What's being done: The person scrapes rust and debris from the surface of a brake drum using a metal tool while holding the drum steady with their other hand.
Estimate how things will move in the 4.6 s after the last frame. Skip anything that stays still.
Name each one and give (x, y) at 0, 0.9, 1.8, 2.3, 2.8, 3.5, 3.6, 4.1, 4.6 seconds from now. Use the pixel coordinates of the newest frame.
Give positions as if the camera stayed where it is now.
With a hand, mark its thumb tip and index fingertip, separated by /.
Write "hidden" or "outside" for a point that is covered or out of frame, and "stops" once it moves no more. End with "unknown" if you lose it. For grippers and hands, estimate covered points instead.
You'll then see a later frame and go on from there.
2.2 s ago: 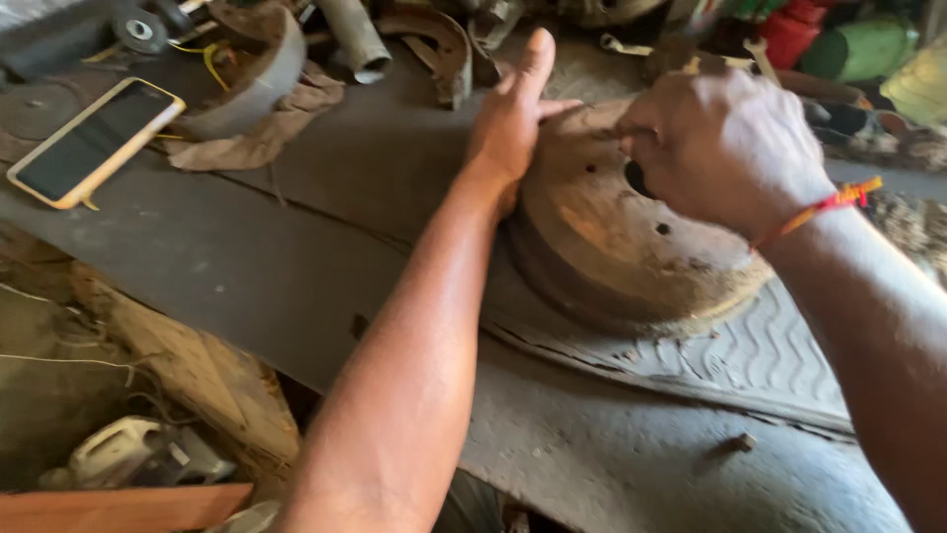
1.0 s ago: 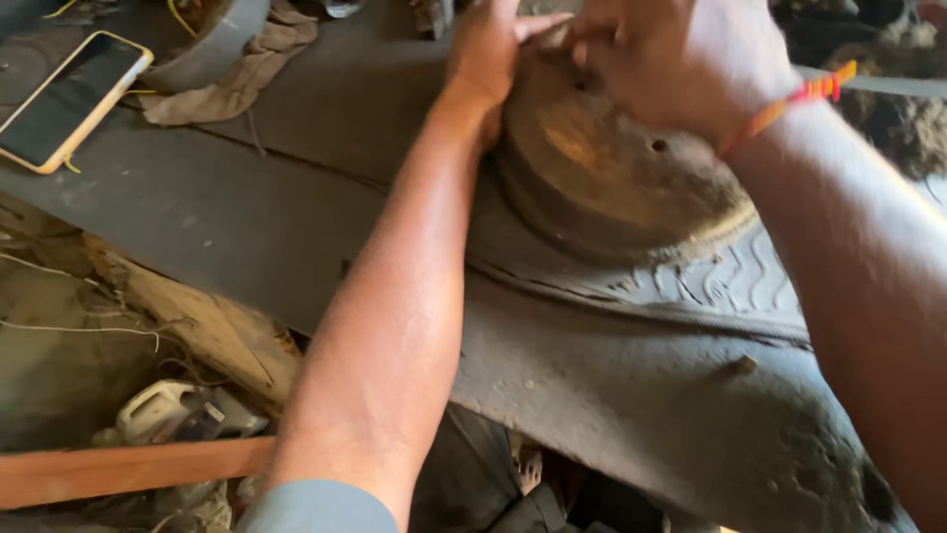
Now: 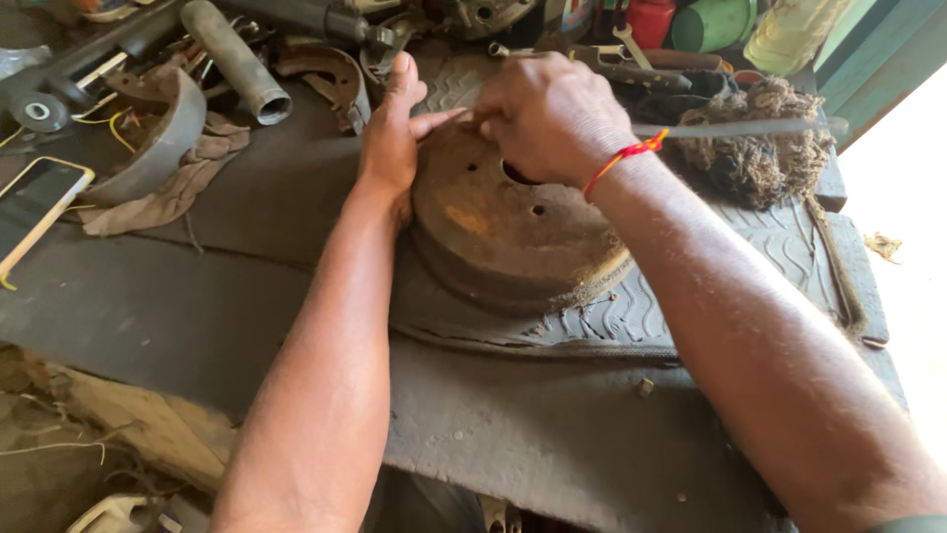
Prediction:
flat dark metal hacksaw blade: (666, 130) (828, 200) (823, 237) (741, 165) (798, 188) (656, 199) (631, 213) (742, 168) (561, 198)
left hand: (392, 56)/(410, 73) (390, 54)/(407, 72) (388, 52)/(405, 72) (372, 49)/(383, 58) (392, 50)/(397, 62) (383, 80)/(399, 66) (386, 89)/(401, 70) (384, 91)/(401, 72) (395, 92)/(416, 95)
right hand: (483, 126)/(479, 117) (625, 106)/(621, 83) (627, 134)/(611, 126) (645, 180)/(627, 151) (593, 231)/(588, 223) (611, 212)/(608, 198) (596, 224)/(592, 206) (544, 218)/(553, 204) (526, 223)/(532, 203)

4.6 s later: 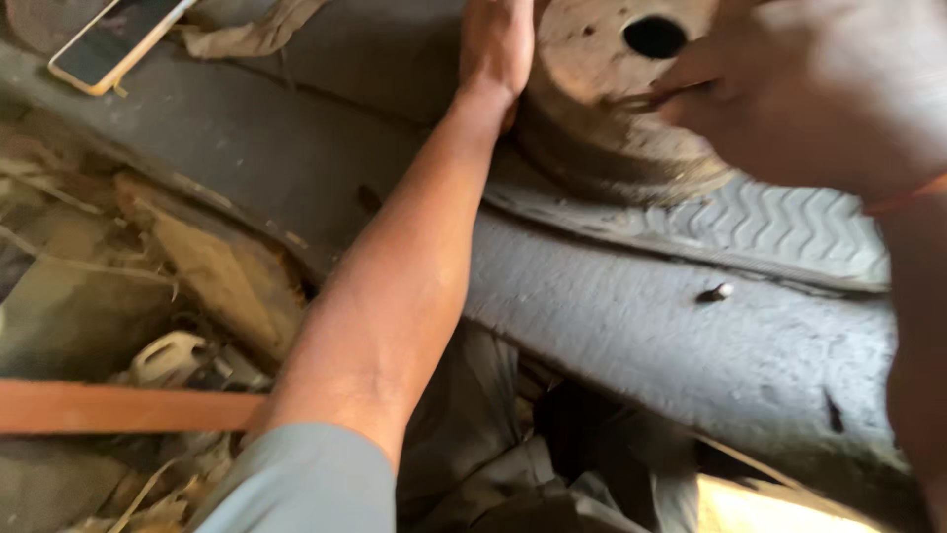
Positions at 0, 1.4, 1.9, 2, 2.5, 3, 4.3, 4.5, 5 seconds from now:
flat dark metal hacksaw blade: (703, 89) (643, 99) (622, 88) (611, 69) (605, 47) hidden (702, 91) (884, 56) outside
right hand: (657, 113)/(665, 95) (644, 111)/(673, 82) (614, 96)/(647, 58) (605, 87)/(638, 49) (591, 66)/(620, 50) (590, 53)/(607, 30) (660, 93)/(666, 89) (657, 73)/(664, 57) (861, 30)/outside

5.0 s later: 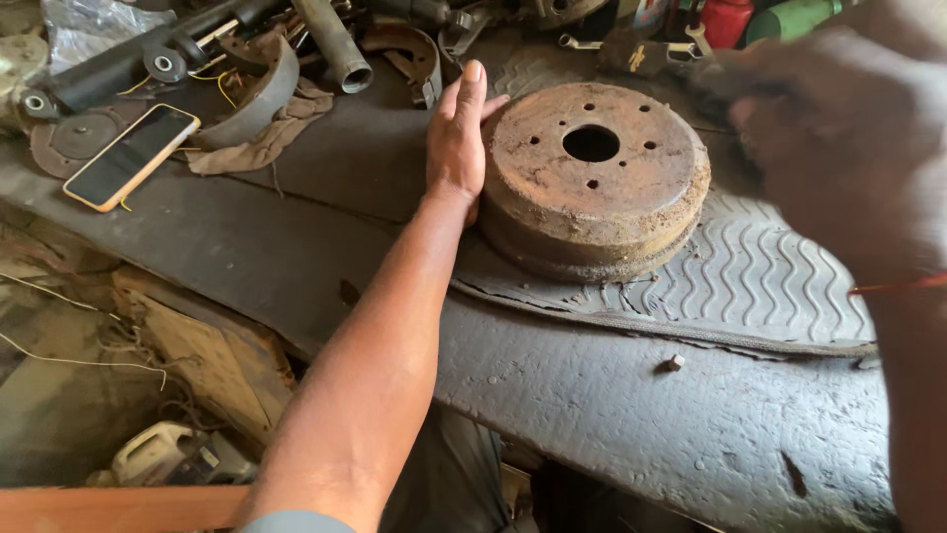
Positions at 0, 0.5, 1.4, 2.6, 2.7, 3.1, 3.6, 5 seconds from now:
flat dark metal hacksaw blade: (814, 104) (781, 129) (801, 109) (790, 84) (795, 86) (779, 88) (807, 94) (796, 98)
right hand: (731, 136)/(728, 110) (688, 135)/(679, 134) (763, 116)/(761, 126) (728, 93)/(763, 73) (726, 98)/(761, 75) (727, 107)/(763, 83) (757, 102)/(786, 82) (746, 104)/(765, 91)

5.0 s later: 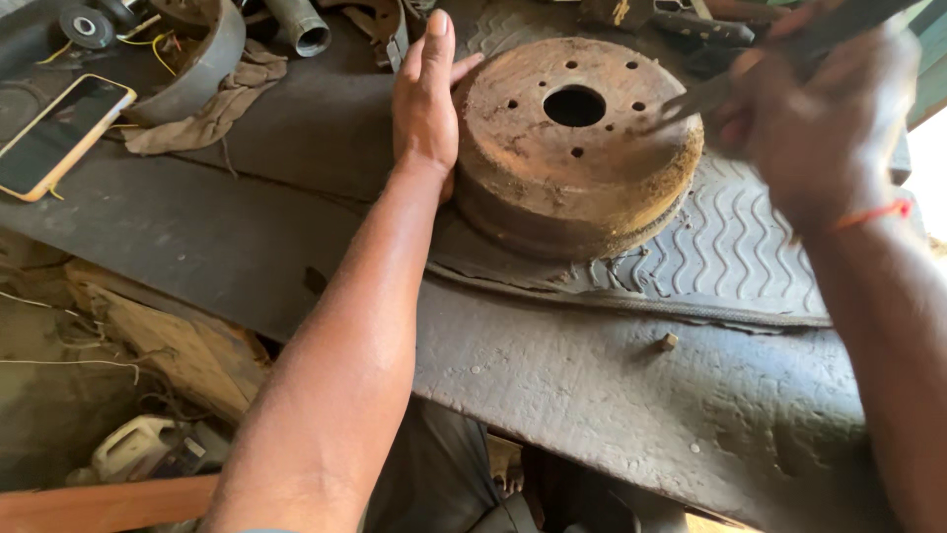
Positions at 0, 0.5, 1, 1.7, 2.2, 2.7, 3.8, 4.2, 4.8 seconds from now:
flat dark metal hacksaw blade: (806, 44) (818, 45) (824, 43) (812, 59) (801, 48) (789, 46) (766, 50) (765, 54) (719, 68)
right hand: (749, 54)/(771, 37) (762, 46)/(782, 31) (735, 74)/(757, 53) (713, 90)/(711, 72) (703, 81)/(704, 70) (693, 71)/(703, 47) (669, 78)/(662, 70) (677, 85)/(670, 77) (645, 96)/(629, 93)

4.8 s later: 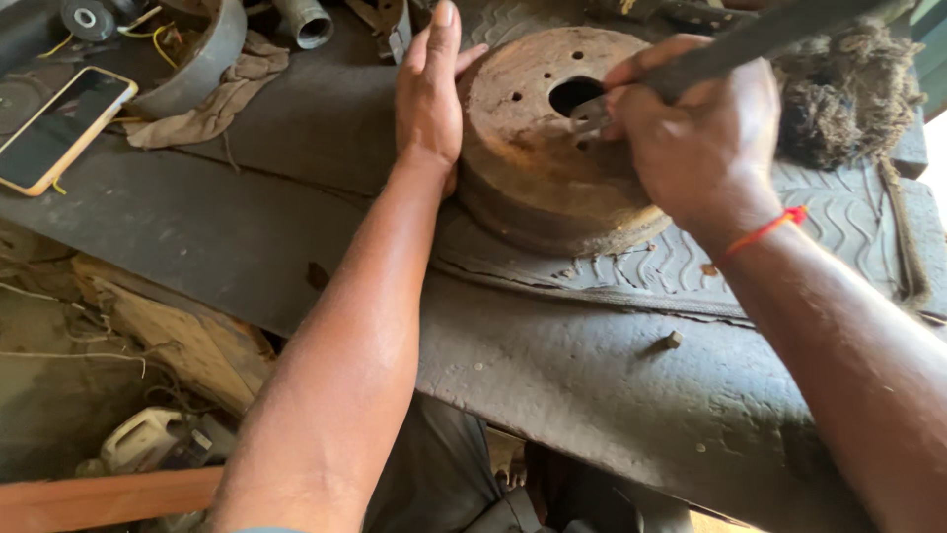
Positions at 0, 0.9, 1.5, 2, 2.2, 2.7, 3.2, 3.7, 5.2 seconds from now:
flat dark metal hacksaw blade: (725, 56) (753, 65) (765, 70) (737, 75) (774, 65) (752, 58) (766, 66) (722, 70) (750, 70)
left hand: (435, 20)/(453, 6) (444, 27)/(473, 26) (441, 32)/(456, 1) (435, 29)/(448, 3) (431, 27)/(451, 0) (427, 16)/(439, 3) (425, 28)/(443, 6) (428, 27)/(448, 4) (427, 24)/(437, 9)
right hand: (648, 85)/(632, 82) (680, 83)/(683, 71) (699, 89)/(695, 82) (676, 100)/(677, 91) (696, 82)/(694, 73) (687, 89)/(675, 81) (696, 79)/(693, 72) (674, 96)/(667, 91) (676, 109)/(671, 102)

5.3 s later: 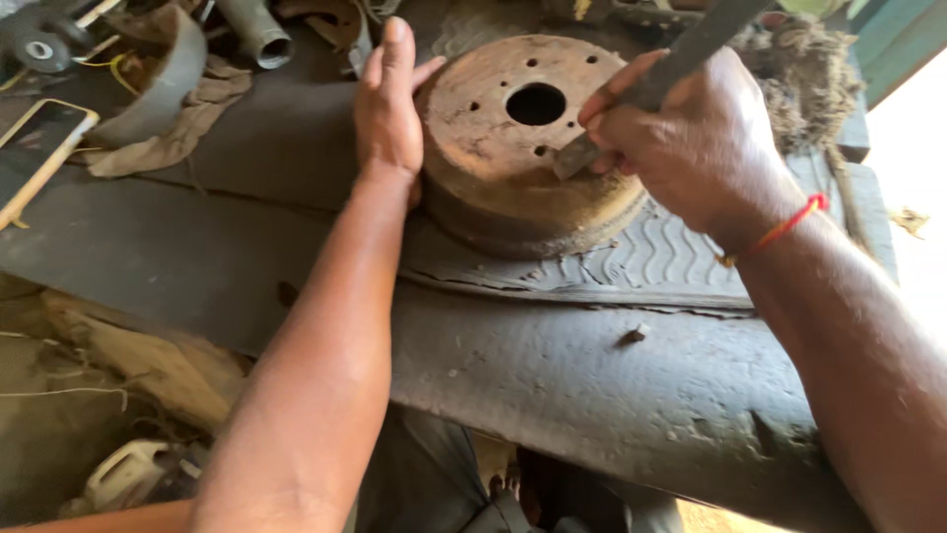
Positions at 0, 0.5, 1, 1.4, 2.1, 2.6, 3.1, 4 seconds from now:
flat dark metal hacksaw blade: (681, 62) (736, 43) (740, 40) (688, 38) outside (795, 32) (744, 54) (766, 97)
right hand: (623, 116)/(617, 109) (654, 80)/(653, 73) (652, 71)/(649, 68) (626, 77)/(614, 75) outside (681, 74)/(671, 53) (641, 90)/(638, 77) (814, 19)/outside

